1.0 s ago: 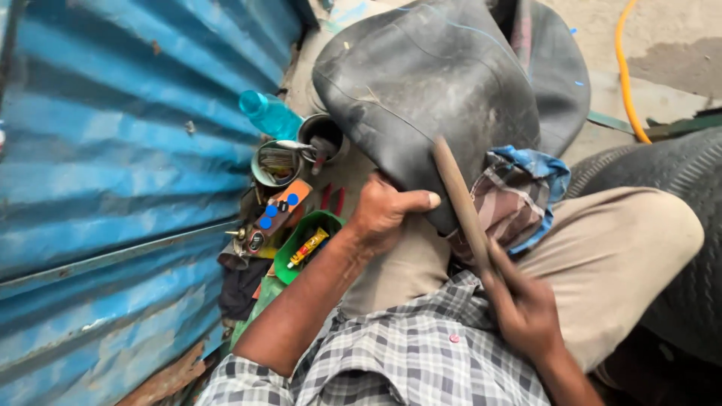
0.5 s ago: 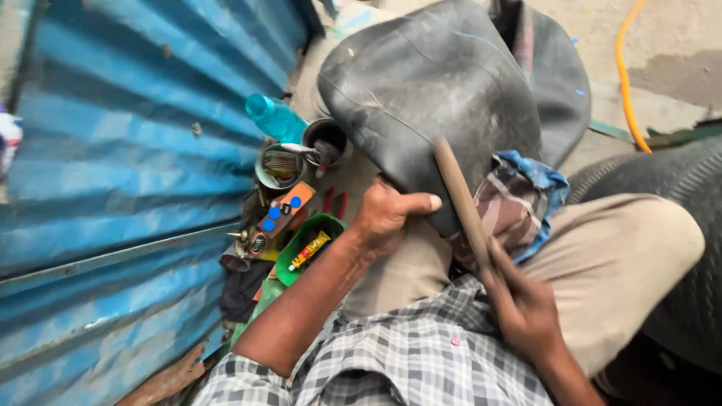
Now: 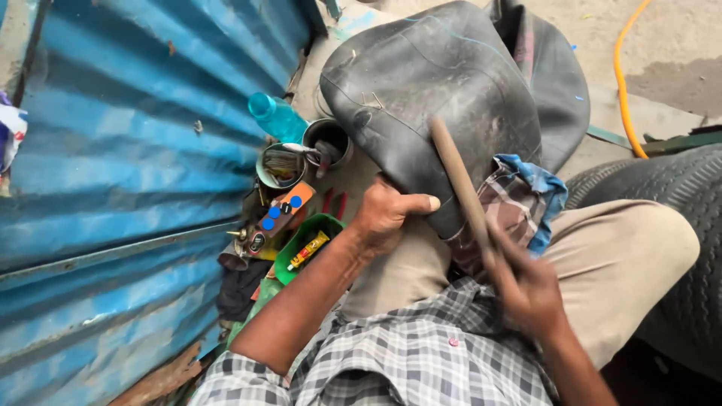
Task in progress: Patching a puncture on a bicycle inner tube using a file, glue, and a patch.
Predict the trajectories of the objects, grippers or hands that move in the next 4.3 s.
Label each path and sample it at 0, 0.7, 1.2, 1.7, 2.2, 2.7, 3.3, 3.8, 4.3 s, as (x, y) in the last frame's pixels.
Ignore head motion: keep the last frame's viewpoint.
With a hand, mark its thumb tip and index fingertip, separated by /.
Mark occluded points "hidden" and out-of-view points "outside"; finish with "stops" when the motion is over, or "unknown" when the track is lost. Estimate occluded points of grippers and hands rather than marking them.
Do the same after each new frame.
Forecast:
long metal hand file: (463, 188) (376, 95) (410, 127) (421, 141) (420, 136) (422, 133) (427, 95) (437, 89) (446, 90)
left hand: (432, 204)/(436, 174) (426, 204)/(432, 180) (426, 202)/(431, 183) (424, 201)/(430, 179) (422, 197)/(425, 176) (421, 199)/(422, 172) (421, 199)/(423, 169) (415, 199)/(419, 162) (419, 197)/(422, 170)
right hand: (492, 245)/(495, 209) (446, 166)/(442, 129) (461, 203)/(456, 166) (466, 218)/(464, 181) (456, 218)/(456, 181) (458, 216)/(462, 178) (458, 184)/(464, 146) (467, 184)/(473, 146) (480, 185)/(483, 148)

